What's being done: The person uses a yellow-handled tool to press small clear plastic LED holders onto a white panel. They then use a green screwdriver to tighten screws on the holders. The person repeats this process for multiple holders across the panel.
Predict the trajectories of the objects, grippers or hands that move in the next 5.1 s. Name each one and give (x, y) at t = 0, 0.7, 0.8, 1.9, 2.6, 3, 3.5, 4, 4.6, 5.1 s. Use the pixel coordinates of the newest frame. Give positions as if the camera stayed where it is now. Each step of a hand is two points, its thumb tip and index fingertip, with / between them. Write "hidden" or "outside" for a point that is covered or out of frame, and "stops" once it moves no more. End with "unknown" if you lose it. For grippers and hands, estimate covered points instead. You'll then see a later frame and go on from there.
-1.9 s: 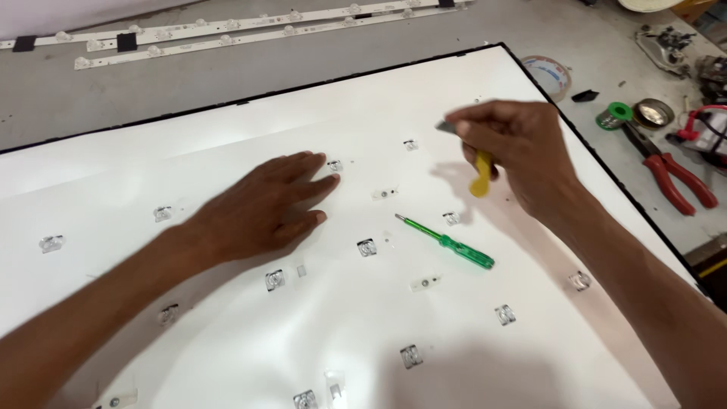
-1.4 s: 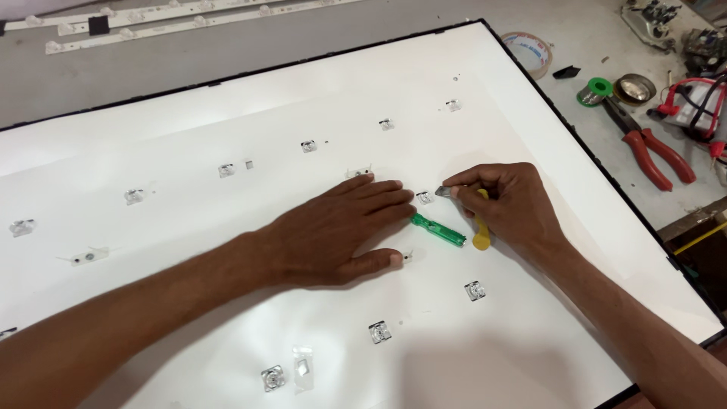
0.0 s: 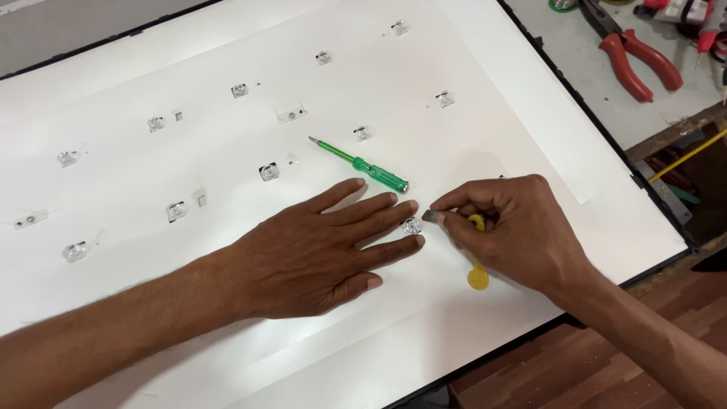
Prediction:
yellow-handled utility knife: (474, 227) (467, 229) (467, 228) (470, 238) (473, 249) (471, 256) (462, 261) (449, 267) (441, 264) (442, 267)
right hand: (438, 219)/(438, 217) (435, 222)/(429, 215) (436, 223)/(429, 216) (437, 224)/(434, 231) (445, 231)/(438, 233) (438, 227)/(437, 234) (433, 226)/(429, 230) (431, 229)/(429, 233) stops

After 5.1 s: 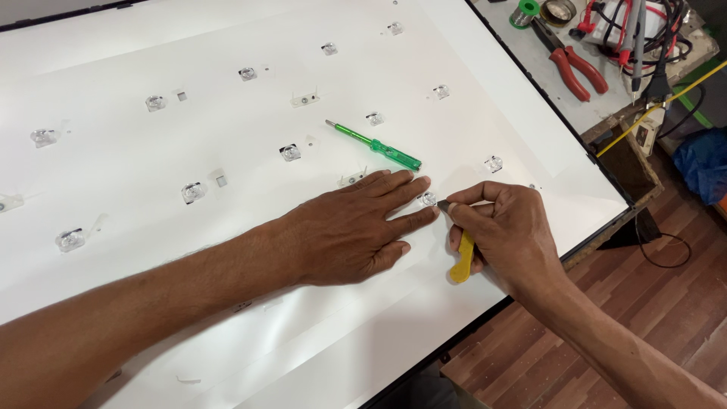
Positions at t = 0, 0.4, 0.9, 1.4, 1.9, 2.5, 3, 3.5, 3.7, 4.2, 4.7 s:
yellow-handled utility knife: (465, 239) (475, 232) (488, 201) (476, 200) (472, 204) (478, 235) (483, 240) (449, 210) (440, 210) (435, 213) (435, 213)
right hand: (451, 206)/(448, 210) (455, 204)/(450, 206) (458, 194)/(449, 187) (447, 198)/(436, 196) (443, 204)/(438, 206) (444, 204)/(442, 218) (454, 206)/(445, 211) (458, 217)/(448, 197) (455, 222)/(447, 206) (462, 223)/(444, 208) (461, 220)/(448, 209)

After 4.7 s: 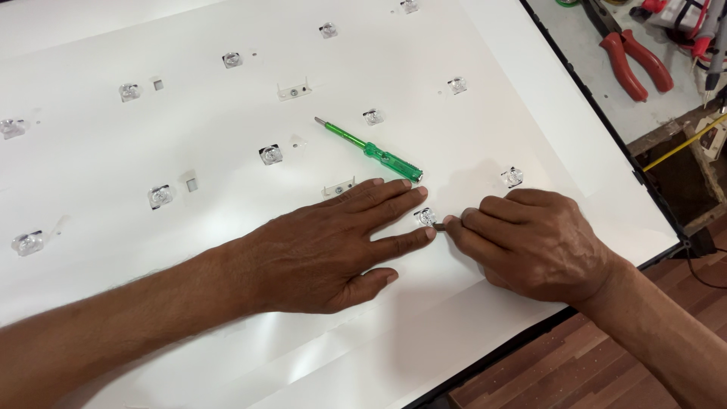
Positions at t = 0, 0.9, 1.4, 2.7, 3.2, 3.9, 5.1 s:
yellow-handled utility knife: (441, 227) (464, 188) (469, 221) (463, 218) (505, 217) (497, 196) (496, 227)
green screwdriver: (371, 150) (371, 150) (371, 150) (371, 150) (371, 150) (372, 143) (473, 155)
left hand: (397, 273)/(429, 230) (397, 272)/(430, 229) (397, 274)/(428, 230) (399, 274)/(430, 232) (417, 279)/(432, 198) (462, 212)/(459, 212) (459, 222)/(460, 209)
right hand: (471, 238)/(457, 225) (480, 195)/(470, 183) (441, 238)/(431, 212) (436, 212)/(437, 209) (474, 215)/(479, 189) (508, 198)/(507, 199) (482, 221)/(473, 218)

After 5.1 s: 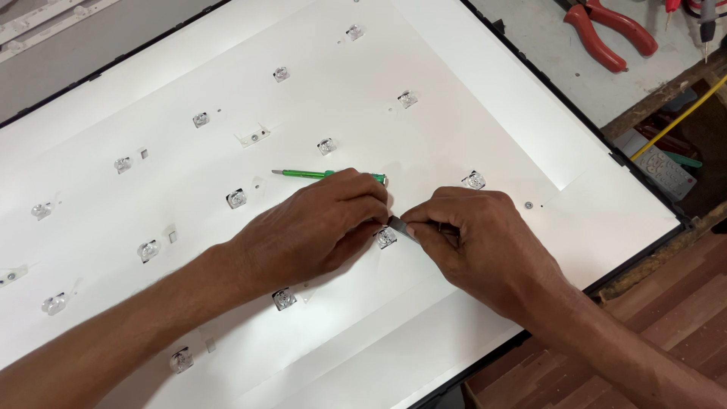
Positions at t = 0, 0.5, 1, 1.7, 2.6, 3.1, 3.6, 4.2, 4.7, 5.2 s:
yellow-handled utility knife: (427, 234) (430, 238) (405, 227) (403, 224) (640, 202) (574, 170) (481, 191) (483, 163) (416, 117) (425, 111)
green screwdriver: (329, 175) (329, 175) (329, 175) (329, 175) (329, 175) (329, 175) (329, 175) (329, 175) (284, 192) (315, 194)
left hand: (380, 236)/(381, 223) (379, 238)/(381, 223) (376, 240)/(380, 219) (381, 237)/(383, 216) outside (421, 268)/(438, 213) (433, 256)/(462, 198) (386, 246)/(390, 176) (334, 210)/(359, 148) (359, 219)/(383, 136)
right hand: (407, 231)/(407, 230) (408, 234)/(399, 224) (407, 223)/(394, 220) (404, 222)/(396, 222) (631, 168)/(623, 148) (547, 173)/(540, 161) (502, 211)/(485, 194) (508, 171)/(500, 155) (414, 120)/(404, 106) (412, 111)/(410, 108)

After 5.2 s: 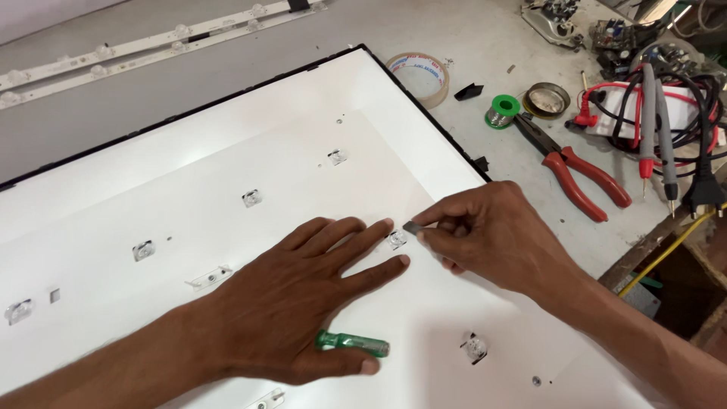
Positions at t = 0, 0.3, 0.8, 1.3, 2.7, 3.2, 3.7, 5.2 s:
yellow-handled utility knife: (436, 235) (437, 232) (452, 245) (449, 243) (446, 242) (450, 247) stops
right hand: (424, 235)/(420, 230) (417, 227)/(417, 231) (424, 228)/(422, 238) (417, 225)/(417, 237) (424, 225)/(419, 236) (427, 227)/(422, 240) stops

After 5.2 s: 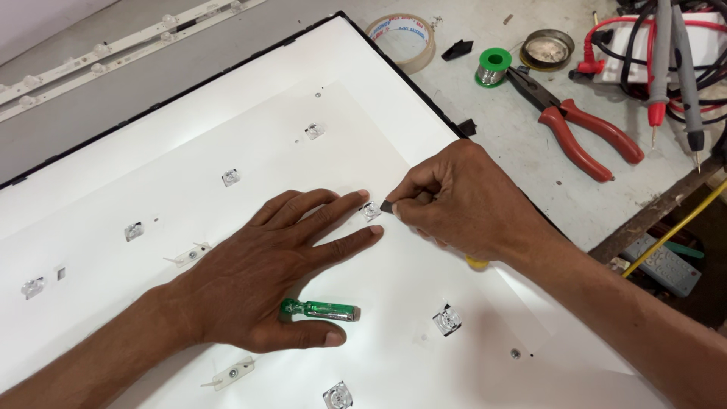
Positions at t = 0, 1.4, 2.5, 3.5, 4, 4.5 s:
yellow-handled utility knife: (425, 228) (423, 228) (377, 238) (382, 228) stops
left hand: (348, 340)/(374, 235) (345, 340)/(372, 234) (325, 355)/(354, 244) (326, 360)/(357, 250) stops
right hand: (401, 207)/(397, 221) (398, 205)/(395, 221) (394, 249)/(387, 230) (414, 237)/(386, 224) stops

